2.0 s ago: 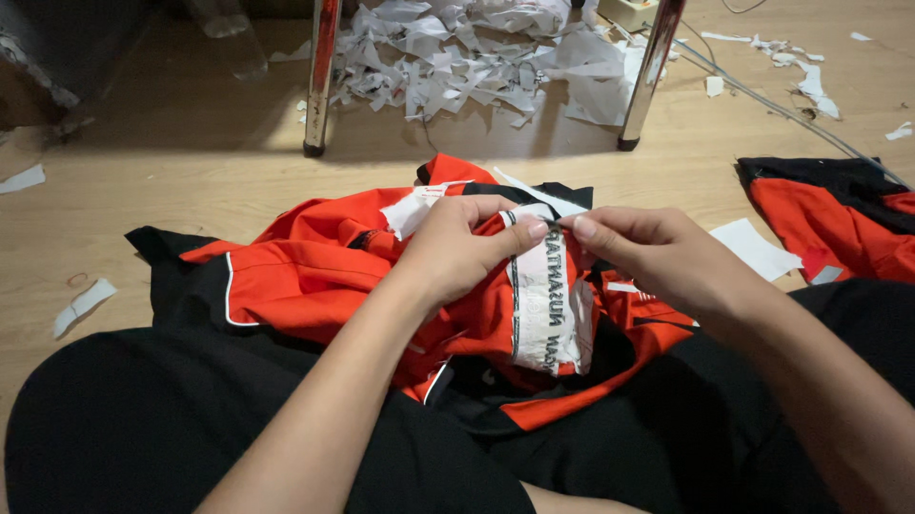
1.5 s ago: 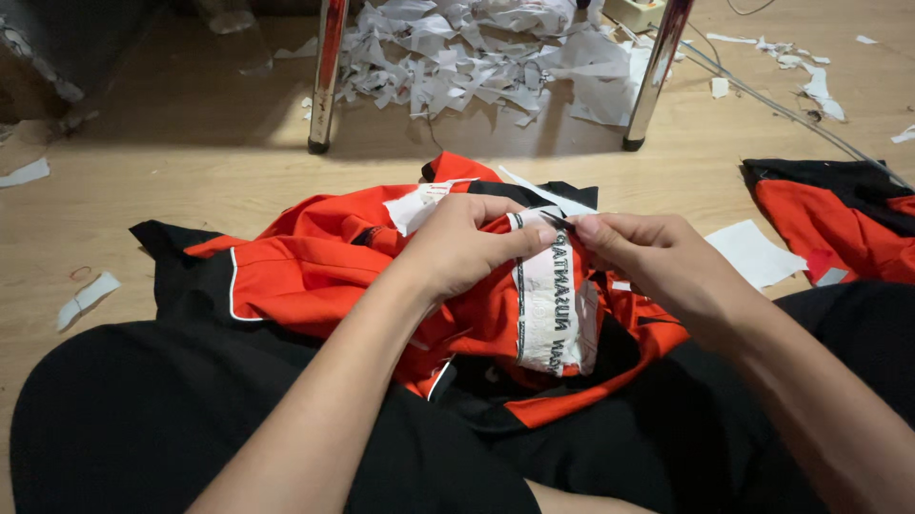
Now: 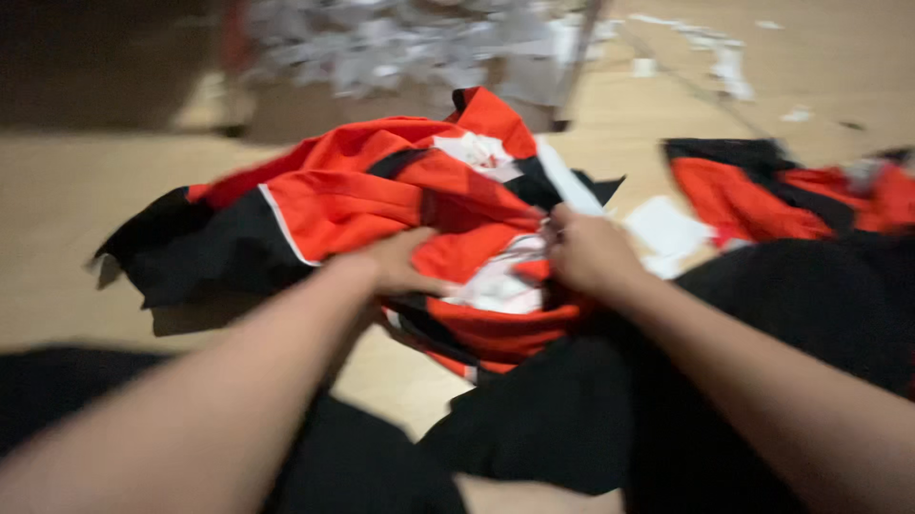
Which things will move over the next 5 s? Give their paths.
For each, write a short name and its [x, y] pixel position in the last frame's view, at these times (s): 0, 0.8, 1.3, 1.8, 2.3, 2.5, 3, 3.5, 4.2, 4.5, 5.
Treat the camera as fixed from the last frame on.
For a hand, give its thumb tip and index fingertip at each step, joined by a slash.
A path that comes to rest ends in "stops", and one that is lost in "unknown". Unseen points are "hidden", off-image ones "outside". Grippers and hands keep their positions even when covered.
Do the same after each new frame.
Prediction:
red and black shirt with white embroidery backing: [407, 236] [456, 246] [433, 245] [438, 243] [454, 235] [474, 234] [490, 235] [465, 233] [460, 233] [457, 238] [455, 239]
black thread snips: [508, 230] [491, 300] [575, 286] [561, 294] [529, 292] [527, 300] [513, 305] [524, 301] [530, 314] [531, 293] [531, 303]
left hand: [457, 295]/[438, 232] [422, 218]/[446, 205] [478, 281]/[443, 295] [487, 307]/[465, 313] [477, 298]/[468, 300] [485, 300]/[475, 307] [479, 282]/[470, 287] [484, 290]/[478, 292] [489, 306]/[494, 289] [498, 290]/[493, 289] [492, 282]/[489, 303]
right hand: [550, 245]/[552, 231] [449, 314]/[449, 330] [525, 266]/[521, 275] [487, 292]/[500, 308] [482, 287]/[500, 317] [486, 288]/[508, 313] [484, 286]/[485, 303] [488, 295]/[485, 294] [500, 329]/[525, 302] [531, 315]/[537, 289] [522, 325]/[529, 286]

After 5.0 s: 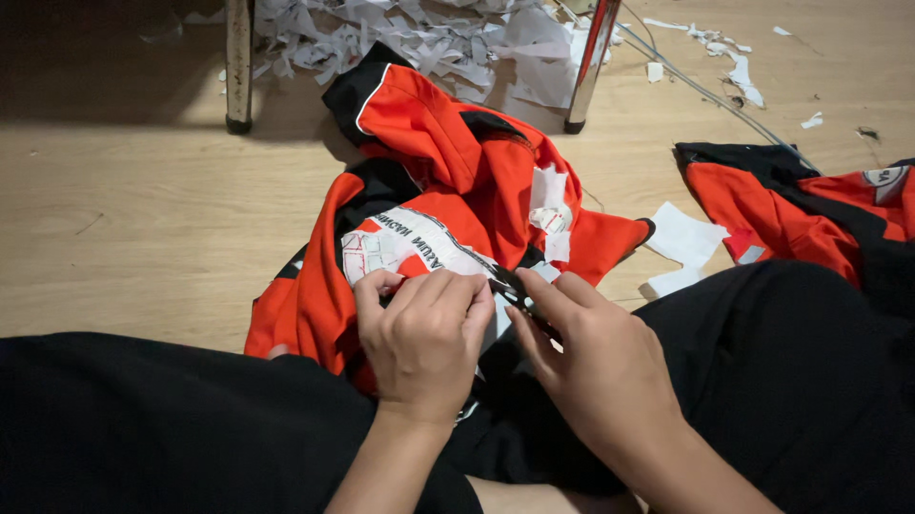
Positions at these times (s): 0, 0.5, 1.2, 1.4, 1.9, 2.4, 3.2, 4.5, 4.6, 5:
black thread snips: [520, 296] [520, 296] [529, 302] [524, 304] [520, 304] [520, 298] [533, 291] [494, 277] [497, 278] [503, 277]
left hand: [480, 275]/[477, 296] [495, 286]/[486, 314] [496, 288]/[488, 304] [492, 289]/[485, 309] [492, 289]/[487, 303] [492, 290]/[486, 310] [480, 293]/[475, 305] [489, 291]/[481, 315] [494, 290]/[485, 314] [498, 291]/[494, 303]
right hand: [511, 318]/[517, 279] [523, 320]/[530, 300] [526, 323]/[527, 283] [516, 324]/[521, 288] [517, 323]/[518, 287] [524, 322]/[531, 307] [497, 289]/[528, 317] [509, 320]/[500, 266] [514, 319]/[503, 266] [516, 318]/[508, 264]

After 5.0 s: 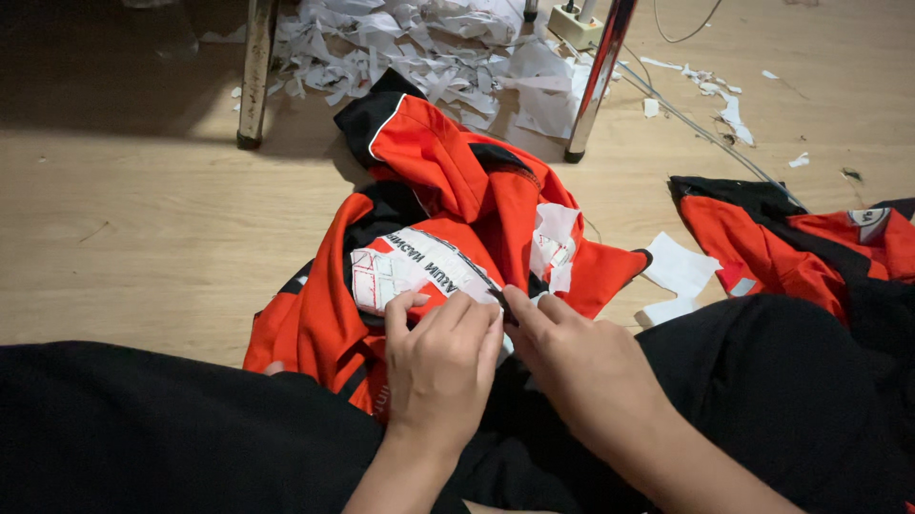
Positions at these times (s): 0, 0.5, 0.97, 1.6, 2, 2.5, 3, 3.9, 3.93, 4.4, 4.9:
black thread snips: [503, 301] [501, 299] [497, 299] [532, 327] [533, 329] [524, 306] [523, 306] [525, 311] [523, 310] [507, 314] [509, 328]
left hand: [499, 315]/[495, 327] [501, 310]/[495, 326] [496, 307]/[485, 326] [474, 250]/[464, 252] [498, 260]/[469, 244] [523, 318]/[476, 269] [488, 317]/[485, 313] [481, 315]/[466, 304] [480, 315]/[467, 304] [481, 316]/[475, 319] [482, 335]/[486, 342]
right hand: [515, 342]/[509, 288] [518, 340]/[510, 290] [504, 325]/[503, 294] [506, 346]/[509, 312] [516, 349]/[512, 314] [489, 314]/[497, 321] [497, 317]/[498, 323] [491, 317]/[481, 311] [491, 316]/[482, 312] [500, 336]/[506, 311] [515, 356]/[511, 307]

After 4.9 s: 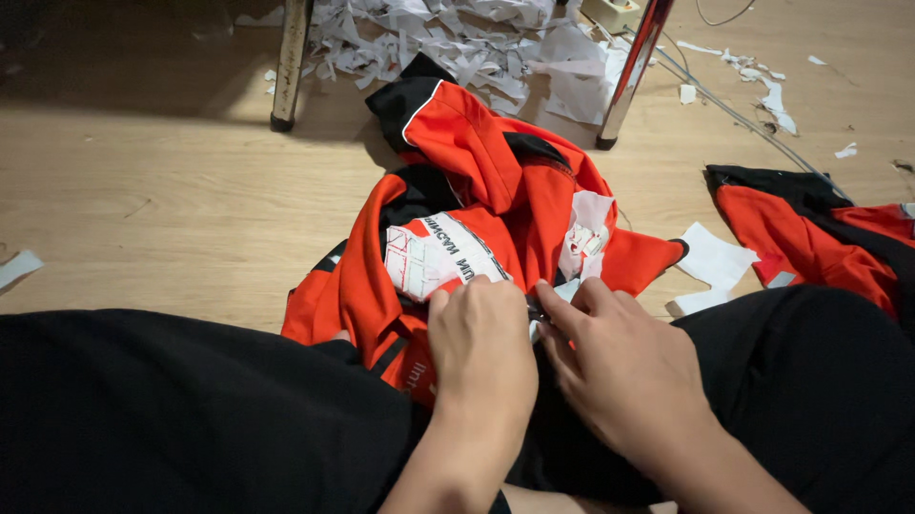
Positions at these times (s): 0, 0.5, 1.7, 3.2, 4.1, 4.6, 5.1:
black thread snips: [538, 311] [543, 312] [524, 300] [519, 288] [522, 292] [524, 299] [545, 285]
left hand: [509, 318]/[513, 325] [510, 303]/[522, 321] [506, 296]/[492, 272] [498, 293]/[485, 285] [500, 293]/[490, 282] [499, 288]/[491, 296] [490, 284]/[479, 288]
right hand: [543, 338]/[540, 290] [542, 336]/[528, 279] [545, 330]/[524, 292] [522, 314]/[519, 285] [537, 318]/[524, 284] [519, 323]/[520, 286] [524, 295]/[535, 287]

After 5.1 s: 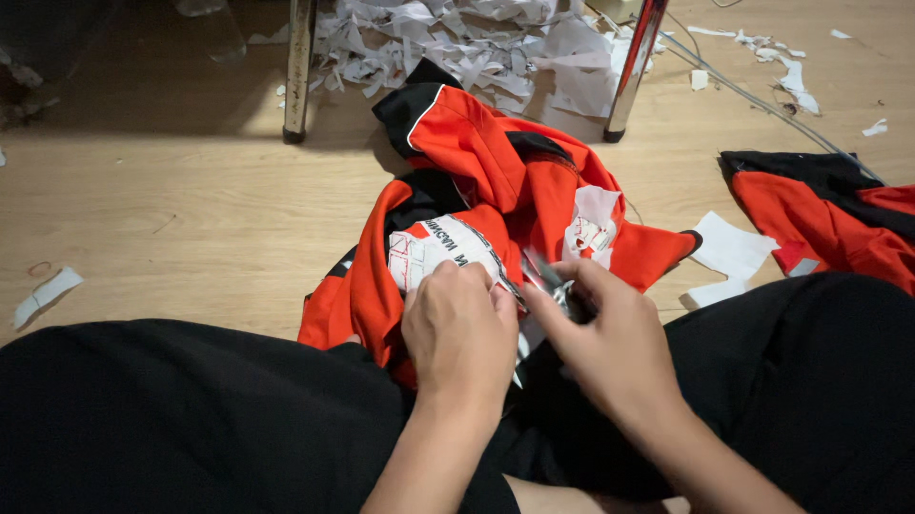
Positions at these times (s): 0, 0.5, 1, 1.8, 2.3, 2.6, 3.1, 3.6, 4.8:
red and black shirt with white embroidery backing: [480, 237] [477, 236] [499, 248] [489, 246] [481, 246] stops
black thread snips: [549, 283] [549, 274] [633, 275] [579, 280] [543, 348] [536, 366] [503, 336] [500, 336] [491, 333]
left hand: [495, 283]/[485, 288] [500, 277]/[491, 293] [356, 241]/[353, 264] [494, 266]/[503, 302] [465, 297]/[466, 299] [445, 301]/[442, 293] [449, 281]/[450, 298] [451, 288]/[454, 300] [457, 308]/[463, 331]
right hand: [528, 293]/[540, 285] [502, 283]/[516, 304] [587, 289]/[611, 321] [599, 259]/[578, 299] [549, 307]/[518, 363] [528, 319]/[523, 385] [497, 294]/[516, 373] [494, 297]/[503, 363] [478, 292]/[485, 341]

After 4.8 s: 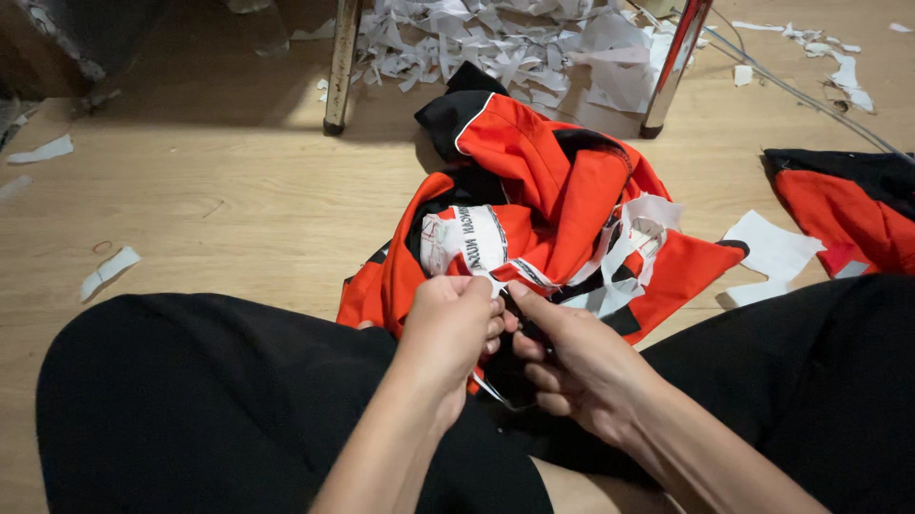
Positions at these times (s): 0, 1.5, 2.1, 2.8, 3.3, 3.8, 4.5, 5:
red and black shirt with white embroidery backing: [515, 240] [511, 240] [497, 250] [511, 267] [509, 251] [505, 243] stops
black thread snips: [523, 320] [581, 269] [575, 284] [590, 234] [604, 226] [613, 223] [585, 271] [624, 259]
left hand: [491, 295]/[496, 316] [522, 299]/[514, 281] [469, 287]/[447, 278] [501, 281]/[491, 226] [452, 243]/[421, 182] [514, 250]/[500, 242] [487, 246]/[510, 221] [531, 293]/[468, 222]
right hand: [511, 280]/[517, 328] [528, 292]/[543, 279] [532, 321]/[537, 308] [536, 252]/[547, 249] [542, 248]/[557, 238] [582, 240]/[586, 239] [519, 274]/[533, 316] [547, 272]/[558, 299]

